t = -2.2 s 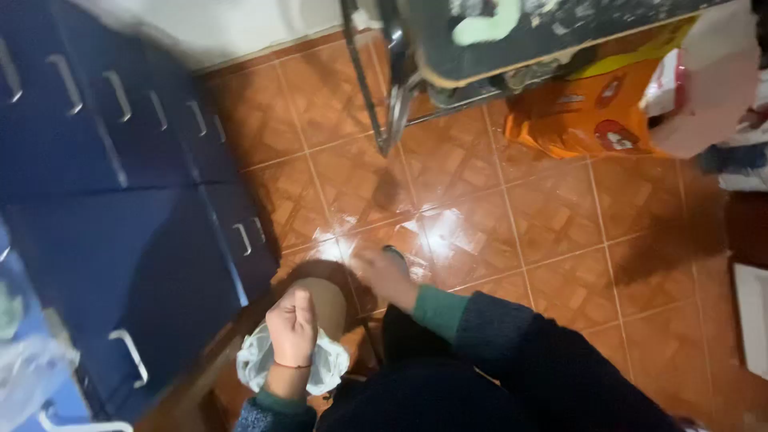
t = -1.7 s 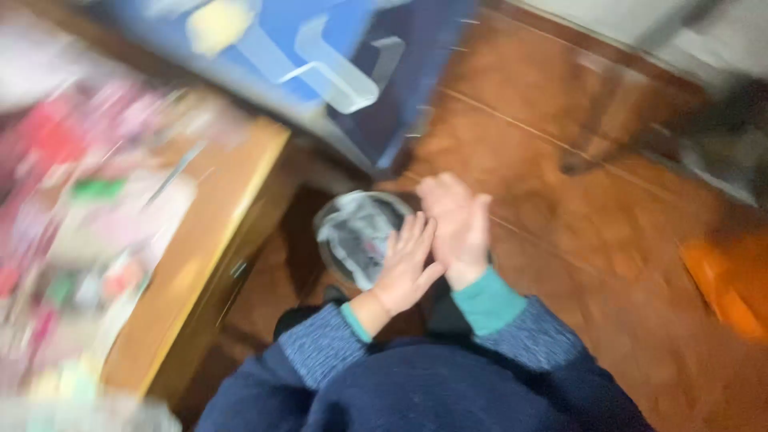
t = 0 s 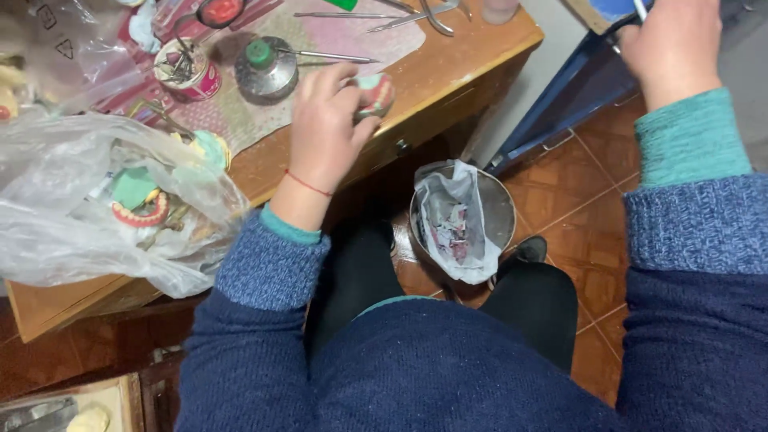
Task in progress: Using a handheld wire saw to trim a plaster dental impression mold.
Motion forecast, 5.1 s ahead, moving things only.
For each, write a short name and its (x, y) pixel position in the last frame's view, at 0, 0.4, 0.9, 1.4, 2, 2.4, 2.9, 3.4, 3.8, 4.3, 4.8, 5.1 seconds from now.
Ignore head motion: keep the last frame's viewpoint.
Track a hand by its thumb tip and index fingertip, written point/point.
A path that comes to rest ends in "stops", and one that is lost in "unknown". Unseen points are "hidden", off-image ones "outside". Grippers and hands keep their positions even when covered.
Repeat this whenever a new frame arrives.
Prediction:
green plaster dental mold with pink gums and teeth: (374, 94) (405, 76) (419, 65) (445, 79) (445, 83) (447, 78) (449, 75) (451, 74) stops
white-framed handheld wire saw: (634, 17) (625, 41) (706, 131) (535, 122) (494, 103) (489, 98) (487, 99) (494, 103) stops
left hand: (371, 119)/(360, 102) (399, 111)/(392, 78) (416, 79)/(403, 60) (439, 115)/(430, 85) (438, 120)/(430, 90) (443, 115)/(435, 87) (445, 112)/(438, 87) (445, 109)/(440, 86) stops
right hand: (634, 31)/outside (671, 28)/(662, 28) (713, 138)/(685, 138) (527, 180)/(526, 155) (498, 154)/(503, 127) (493, 152)/(489, 128) (491, 148)/(488, 126) (493, 154)/(489, 134) (491, 155)/(488, 135) (487, 152)/(482, 133) (491, 143)/(485, 123) (487, 143)/(480, 126)

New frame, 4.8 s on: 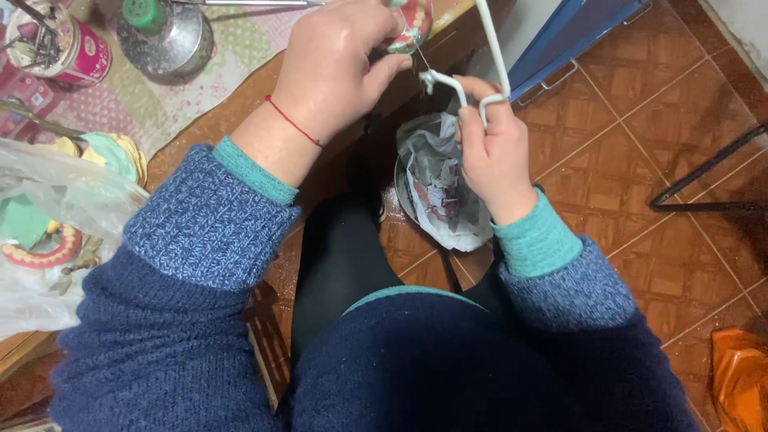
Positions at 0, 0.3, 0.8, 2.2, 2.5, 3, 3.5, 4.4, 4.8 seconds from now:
left hand: (400, 68)/(385, 42) (397, 68)/(386, 43) (396, 68)/(383, 43) (389, 70)/(376, 47) stops
right hand: (465, 110)/(457, 85) (460, 109)/(452, 88) (464, 113)/(456, 89) (470, 100)/(462, 61) (484, 105)/(477, 66) (482, 96)/(471, 59) (482, 82)/(466, 47) (487, 111)/(470, 84) (490, 104)/(473, 76)

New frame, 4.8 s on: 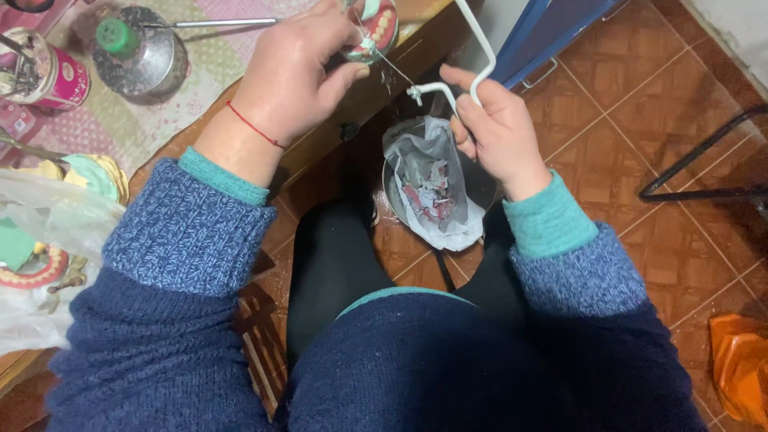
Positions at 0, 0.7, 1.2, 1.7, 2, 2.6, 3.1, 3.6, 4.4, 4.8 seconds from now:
white-framed handheld wire saw: (437, 55) (431, 48) (426, 43) (421, 44) (421, 44) (418, 51) (414, 59) (409, 57) (397, 57) (421, 22)
left hand: (357, 73)/(347, 46) (356, 77)/(345, 47) (354, 77)/(345, 47) (354, 78)/(345, 47) (355, 78)/(344, 48) (353, 74)/(347, 36) (352, 71)/(338, 47) (354, 66)/(341, 44) (353, 58)/(339, 40) (353, 68)/(337, 42)
right hand: (462, 101)/(444, 75) (456, 94)/(438, 66) (449, 84)/(429, 55) (444, 88)/(423, 61) (443, 90)/(422, 63) (436, 94)/(416, 71) (429, 109)/(412, 85) (422, 112)/(410, 81) (412, 111)/(404, 77) (393, 43)/(387, 13)

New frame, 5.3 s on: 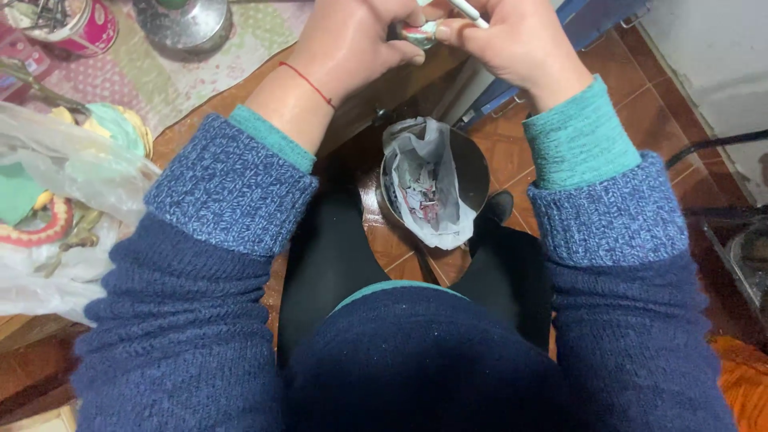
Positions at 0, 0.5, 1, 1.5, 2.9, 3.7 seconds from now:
green plaster dental mold with pink gums and teeth: (419, 29) (417, 35) (441, 43) (510, 59) (533, 74) outside
white-framed handheld wire saw: (462, 10) (425, 35) (540, 31) (595, 67) (588, 67) (572, 84)
left hand: (417, 59)/(411, 28) (419, 63)/(413, 31) (426, 60)/(440, 31) (475, 93)/(527, 100) (496, 107)/(561, 116) outside
right hand: (441, 32)/(433, 10) (442, 49)/(431, 19) (511, 44)/(521, 19) (602, 93)/(591, 71) (518, 113)/(552, 110) (549, 154)/(538, 145)

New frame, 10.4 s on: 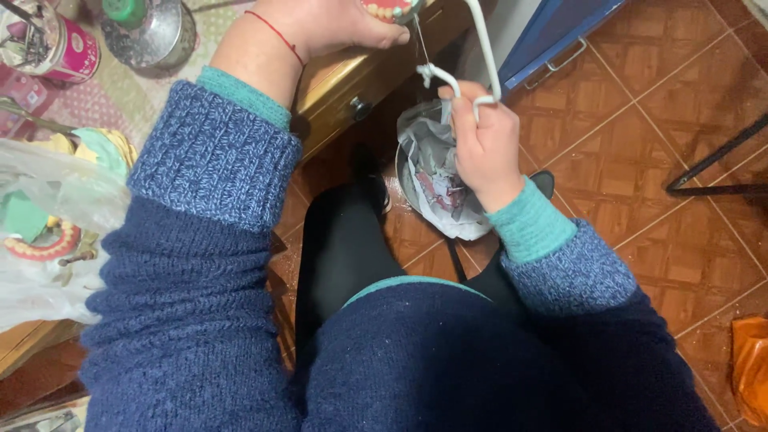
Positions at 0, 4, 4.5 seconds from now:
white-framed handheld wire saw: (457, 50) (459, 33) (465, 32)
right hand: (458, 96)/(443, 93) (457, 64)/(447, 85) (464, 61)/(453, 81)

